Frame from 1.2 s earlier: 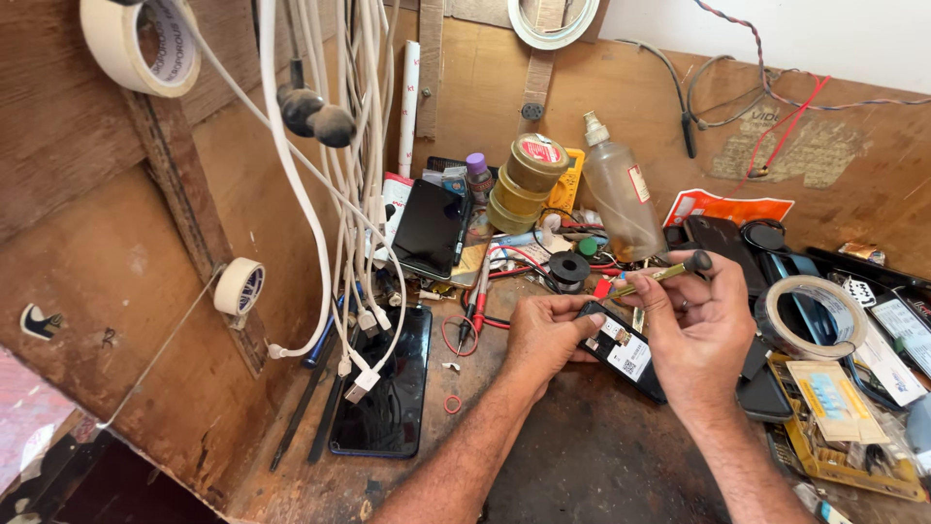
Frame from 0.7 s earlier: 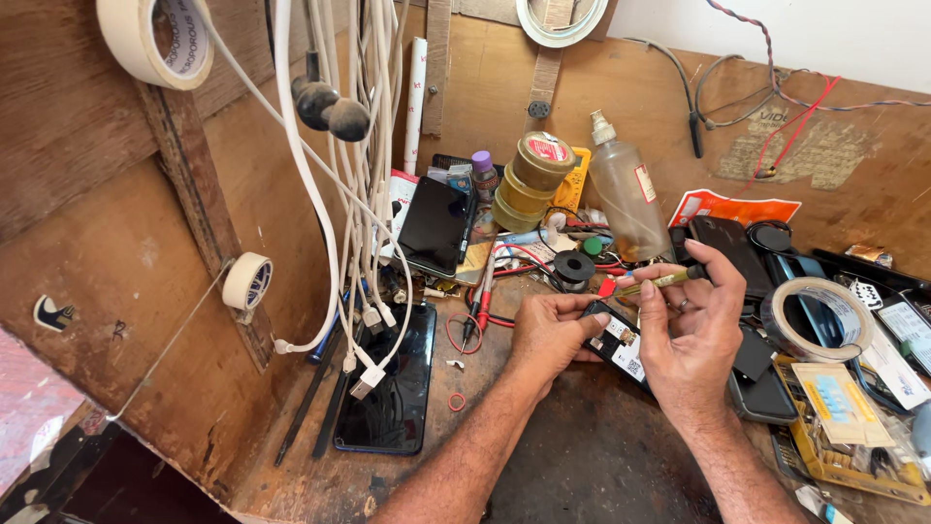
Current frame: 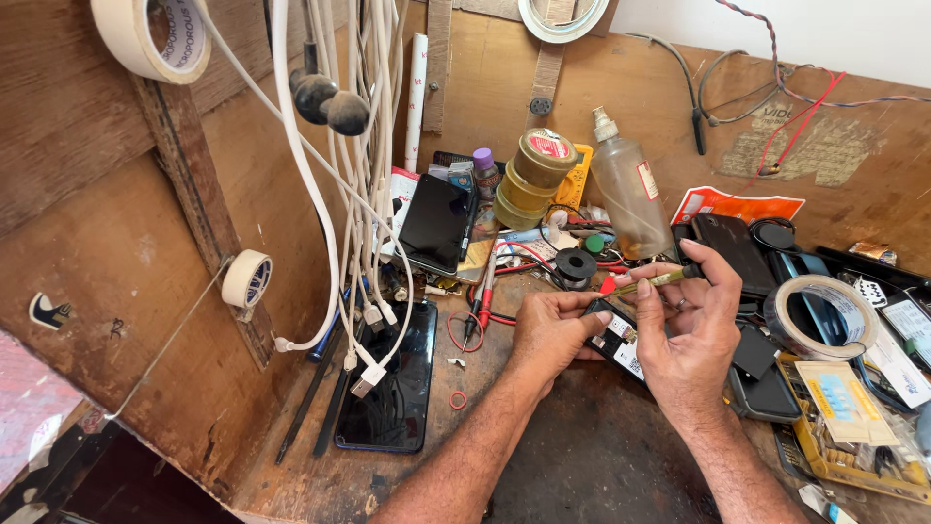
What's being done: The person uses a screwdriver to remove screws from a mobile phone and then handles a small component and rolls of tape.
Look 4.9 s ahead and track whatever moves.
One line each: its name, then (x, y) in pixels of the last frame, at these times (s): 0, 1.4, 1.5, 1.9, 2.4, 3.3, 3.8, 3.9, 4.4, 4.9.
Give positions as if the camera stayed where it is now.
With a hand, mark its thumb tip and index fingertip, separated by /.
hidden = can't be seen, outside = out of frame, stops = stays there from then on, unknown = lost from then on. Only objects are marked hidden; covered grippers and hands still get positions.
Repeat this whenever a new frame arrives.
small yellow screwdriver with black cap: (653, 282) (645, 275) stops
right hand: (642, 285)/(685, 246) (625, 275)/(656, 256) (624, 275)/(647, 247) (624, 278)/(638, 252) (616, 272)/(639, 248) (618, 271)/(642, 246) (617, 276)/(646, 250) (624, 284)/(636, 252) (621, 277)/(642, 256) (617, 277)/(644, 258)

